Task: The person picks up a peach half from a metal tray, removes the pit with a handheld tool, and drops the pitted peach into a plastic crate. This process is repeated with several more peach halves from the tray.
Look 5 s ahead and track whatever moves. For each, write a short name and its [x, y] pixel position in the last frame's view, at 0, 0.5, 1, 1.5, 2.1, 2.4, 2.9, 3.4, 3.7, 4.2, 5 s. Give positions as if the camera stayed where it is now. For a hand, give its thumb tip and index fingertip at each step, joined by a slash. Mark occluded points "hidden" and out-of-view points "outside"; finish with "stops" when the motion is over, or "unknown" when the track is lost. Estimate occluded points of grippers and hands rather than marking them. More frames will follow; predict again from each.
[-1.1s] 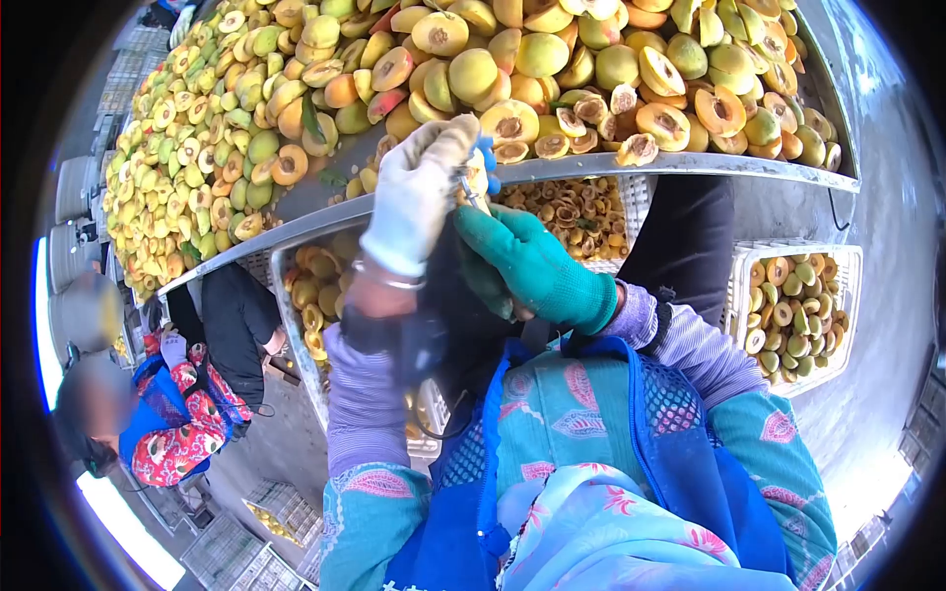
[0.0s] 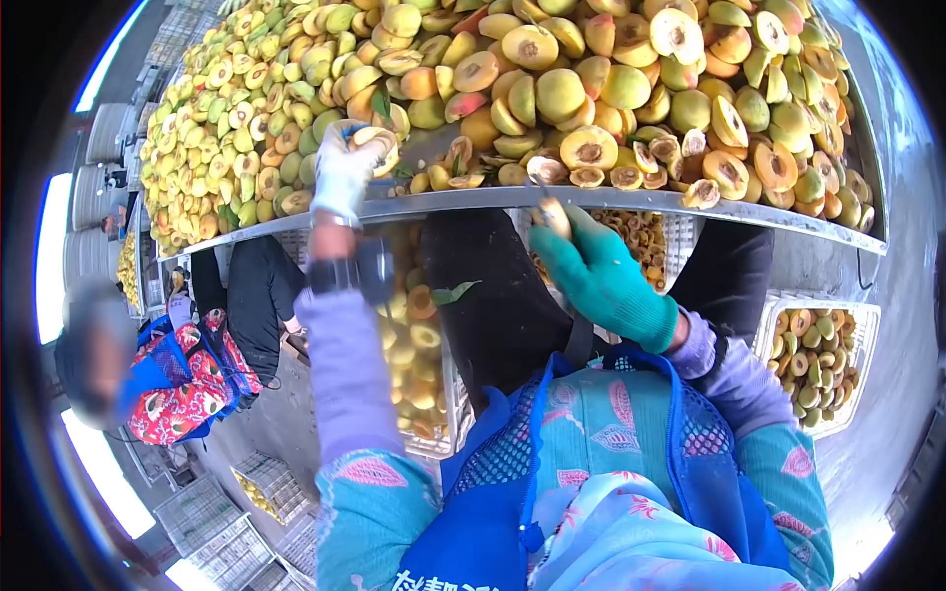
wooden-handled pitting tool: [553, 216] [545, 205] [565, 210] [545, 202] [550, 244] [590, 269] [544, 208] [509, 198] [547, 195] [573, 202] [526, 246]
yellow peach half: [375, 148] [557, 192] [575, 182] [568, 172] [533, 224] hidden hidden hidden hidden hidden hidden
yellow peach half: [393, 120] [393, 120] [393, 120] [393, 120] [393, 120] [393, 120] [374, 103] [478, 163] [532, 164] [565, 171] [514, 197]
left hand: [385, 134]/[370, 125] [513, 144]/[529, 142] [532, 134]/[557, 142] [549, 126]/[568, 119] [530, 147]/[558, 145] [369, 288]/[375, 292] [416, 138]/[388, 130] [463, 157]/[480, 133] [498, 133]/[518, 121] [551, 124]/[569, 127] [472, 157]/[523, 157]
right hand: [534, 228]/[544, 244] [541, 228]/[551, 213] [553, 209]/[539, 258] [557, 204]/[547, 249] [565, 217]/[566, 276] [590, 245]/[585, 287] [524, 230]/[532, 224] [500, 224]/[523, 213] [533, 222]/[554, 210] [556, 222]/[555, 237] [531, 243]/[529, 299]

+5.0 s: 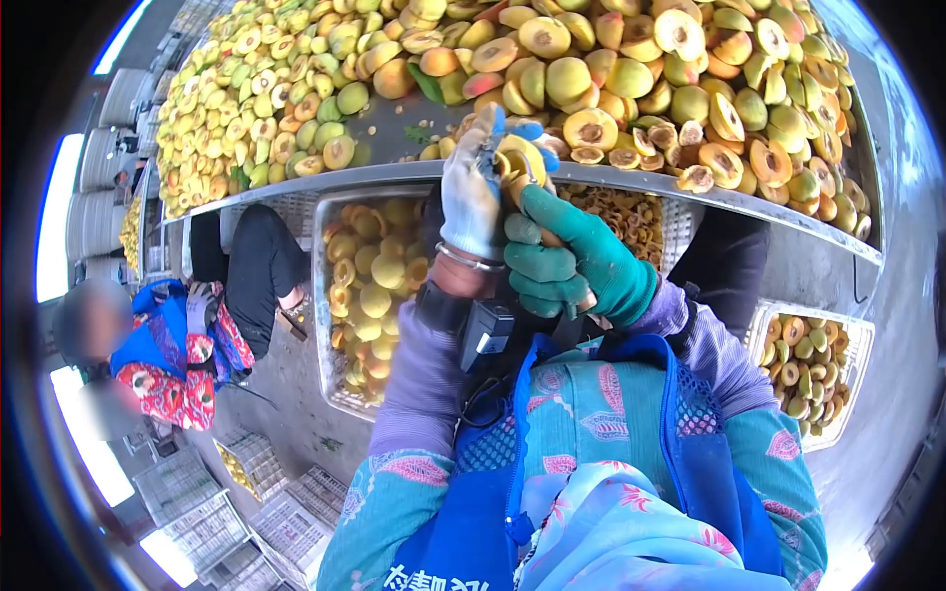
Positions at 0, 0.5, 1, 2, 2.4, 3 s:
wooden-handled pitting tool: [523, 195] [573, 221] [499, 236] [513, 165] [532, 170] hidden
yellow peach half: [517, 163] [399, 243] [444, 235] [499, 150] [530, 143] [566, 168]
left hand: [482, 118]/[528, 124] [364, 207]/[402, 211] [402, 219]/[436, 208] [466, 121]/[489, 115] [511, 101]/[531, 104] [568, 144]/[575, 149]
right hand: [528, 194]/[523, 245] [567, 226]/[565, 261] [485, 274]/[475, 242] [506, 182]/[520, 181] [516, 175]/[512, 171] [534, 191]/[526, 235]

